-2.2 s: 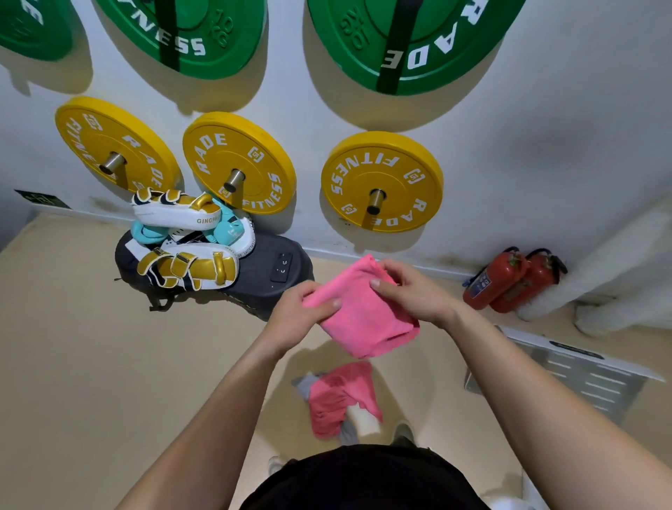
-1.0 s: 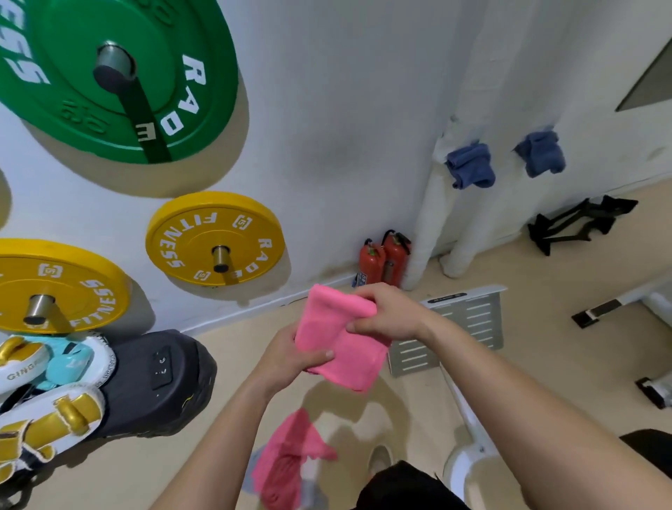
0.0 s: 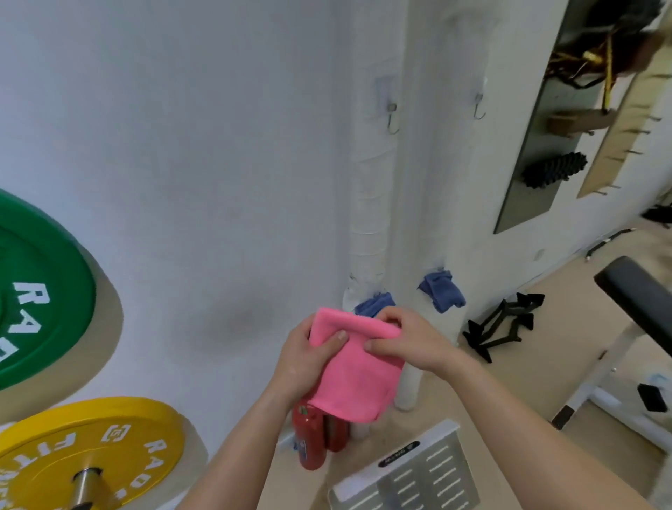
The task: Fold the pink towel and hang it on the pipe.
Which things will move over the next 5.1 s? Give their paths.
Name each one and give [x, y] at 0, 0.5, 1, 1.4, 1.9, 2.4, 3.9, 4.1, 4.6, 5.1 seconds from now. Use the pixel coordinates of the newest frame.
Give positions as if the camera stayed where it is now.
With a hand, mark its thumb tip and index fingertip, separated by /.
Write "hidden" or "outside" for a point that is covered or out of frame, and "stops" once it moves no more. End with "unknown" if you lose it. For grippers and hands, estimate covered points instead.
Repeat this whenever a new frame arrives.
pink towel: [354, 366] [385, 201] [399, 134] [394, 160] [398, 157] [392, 158] [393, 161] [395, 158] [391, 147] [394, 147]
left hand: [346, 334]/[342, 325] [356, 168]/[352, 174] [375, 103]/[367, 106] [377, 141]/[371, 145] [389, 127]/[387, 125] [396, 139]/[387, 125] [397, 129]/[395, 121] [402, 125]/[396, 112] [373, 148]/[359, 126] [348, 232]/[335, 208]
right hand: [364, 348]/[374, 335] [402, 158]/[404, 151] [411, 96]/[420, 83] [403, 139]/[408, 131] [410, 129]/[402, 117] [399, 151]/[398, 133] [411, 142]/[398, 131] [413, 130]/[403, 124] [421, 142]/[410, 138] [389, 226]/[392, 200]

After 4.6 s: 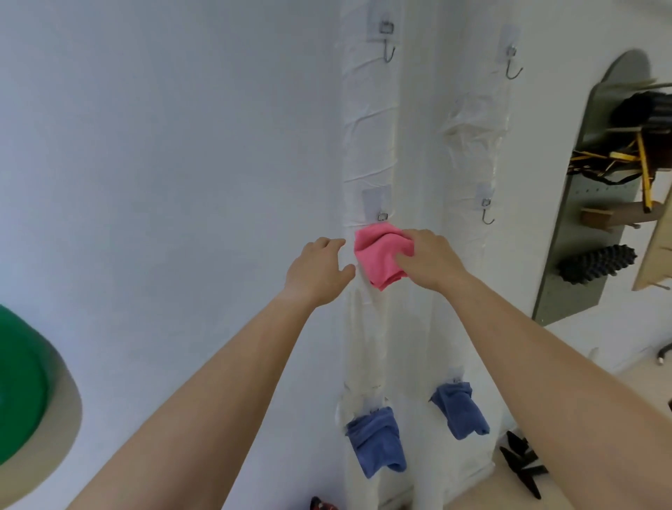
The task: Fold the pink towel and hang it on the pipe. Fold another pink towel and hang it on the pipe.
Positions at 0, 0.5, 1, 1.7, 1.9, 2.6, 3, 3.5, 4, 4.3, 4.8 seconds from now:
left hand: [350, 263]/[339, 237] [308, 366]/[301, 330] outside unknown
right hand: [403, 261]/[395, 252] [356, 364]/[367, 327] outside unknown

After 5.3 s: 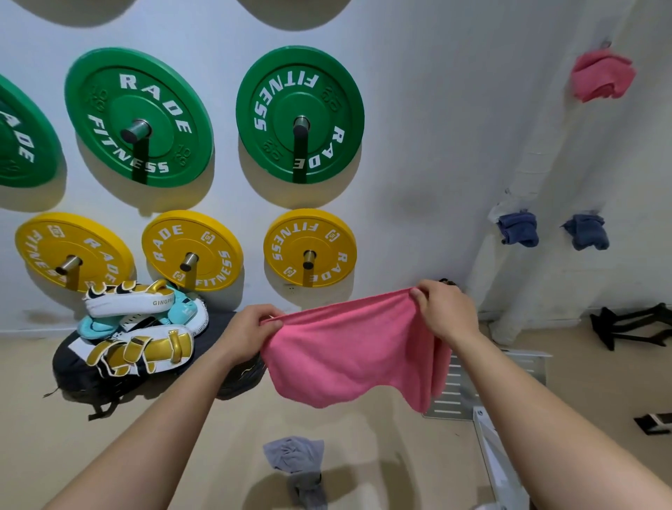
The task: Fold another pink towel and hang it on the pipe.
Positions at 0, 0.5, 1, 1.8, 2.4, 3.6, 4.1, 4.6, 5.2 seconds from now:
pink towel: [355, 350] [349, 369] [348, 369] [332, 363] [347, 402] [324, 397] [325, 384] [313, 388] [296, 349]
left hand: [280, 322]/[289, 324] [331, 313]/[336, 317] [324, 316]/[327, 317] [270, 310]/[272, 312] [321, 352]/[318, 344] [319, 338]/[326, 337] [319, 343]/[322, 338] [314, 336]/[319, 334] [260, 288]/[264, 286]
right hand: [413, 288]/[417, 299] [348, 317]/[364, 329] [349, 331]/[361, 337] [401, 353]/[400, 357] [360, 362]/[341, 357] [324, 339]/[329, 342] [323, 331]/[331, 341] [328, 353]/[336, 355] [364, 361]/[358, 353]

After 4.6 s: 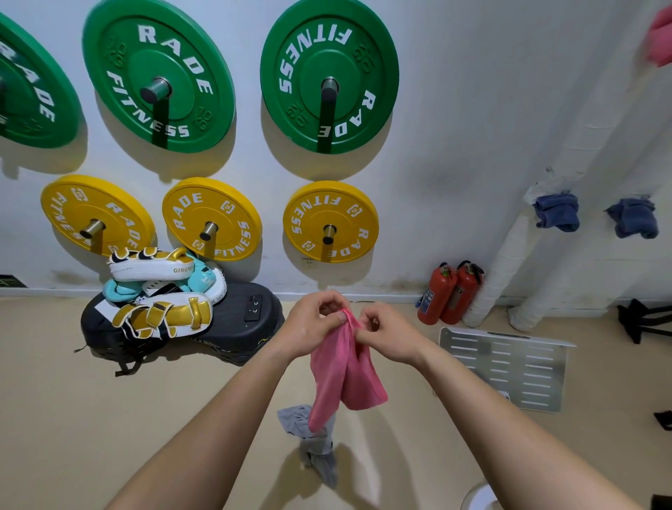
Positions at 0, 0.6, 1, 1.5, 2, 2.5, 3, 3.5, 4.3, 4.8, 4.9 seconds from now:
pink towel: [343, 370] [325, 329] [328, 338] [317, 345] [343, 327] [342, 334] [355, 384] [351, 401] [344, 380] [343, 370] [342, 371]
left hand: [343, 316]/[349, 315] [287, 263]/[292, 261] [269, 275]/[271, 272] [264, 276]/[265, 273] [264, 289]/[267, 287] [266, 291]/[267, 293] [347, 346]/[345, 345] [342, 367]/[357, 354] [312, 356]/[313, 353] [314, 343]/[320, 319] [321, 345]/[328, 321]
right hand: [356, 335]/[366, 338] [393, 345]/[387, 336] [394, 345]/[386, 339] [384, 350]/[391, 357] [407, 301]/[410, 297] [416, 287]/[422, 296] [361, 344]/[357, 347] [349, 366]/[350, 360] [381, 352]/[379, 351] [365, 359]/[368, 326] [352, 373]/[357, 330]

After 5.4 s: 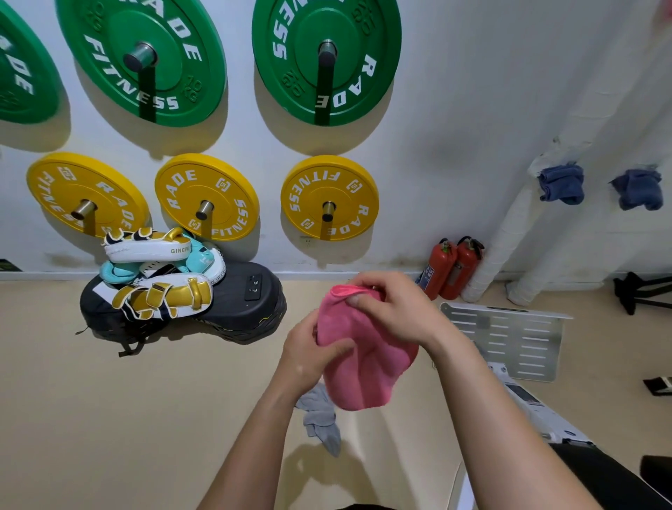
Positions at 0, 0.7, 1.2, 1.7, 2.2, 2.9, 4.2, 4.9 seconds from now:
pink towel: [362, 349] [355, 319] [353, 350] [352, 354] [362, 356] [393, 346] [633, 106] outside
left hand: [355, 344]/[344, 319] [283, 309]/[282, 317] [294, 325]/[285, 352] [328, 323]/[321, 338] [350, 336]/[362, 339] [355, 349]/[356, 330] [613, 95]/[594, 103] outside
right hand: [349, 296]/[341, 297] [434, 283]/[435, 297] [427, 308]/[427, 318] [371, 325]/[376, 341] [356, 342]/[363, 347] [412, 325]/[404, 327] [667, 98]/[663, 111] outside

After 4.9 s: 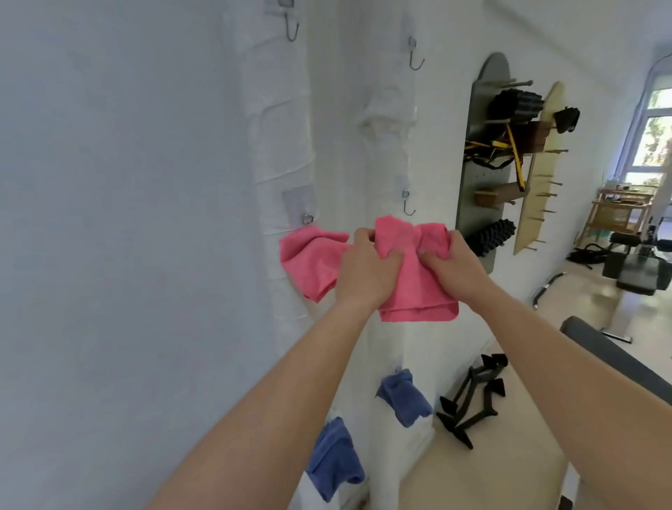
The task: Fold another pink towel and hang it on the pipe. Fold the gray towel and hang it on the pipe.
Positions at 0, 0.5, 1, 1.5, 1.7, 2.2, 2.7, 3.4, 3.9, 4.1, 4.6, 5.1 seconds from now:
pink towel: [416, 269] [424, 204] [420, 217] [430, 216] [429, 217] [429, 214] [440, 210] [438, 263] hidden hidden hidden hidden
left hand: [397, 249]/[377, 237] [399, 189]/[391, 194] [398, 221]/[387, 221] [421, 216]/[408, 203] [419, 218]/[404, 204] [417, 216]/[405, 202] [414, 203]/[399, 189] [230, 447]/[222, 395] unknown
right hand: [417, 246]/[432, 240] [428, 190]/[433, 193] [421, 214]/[425, 202] [419, 218]/[412, 210] [417, 220]/[412, 215] [421, 220]/[416, 209] [440, 203]/[435, 195] [295, 437]/[299, 377] unknown

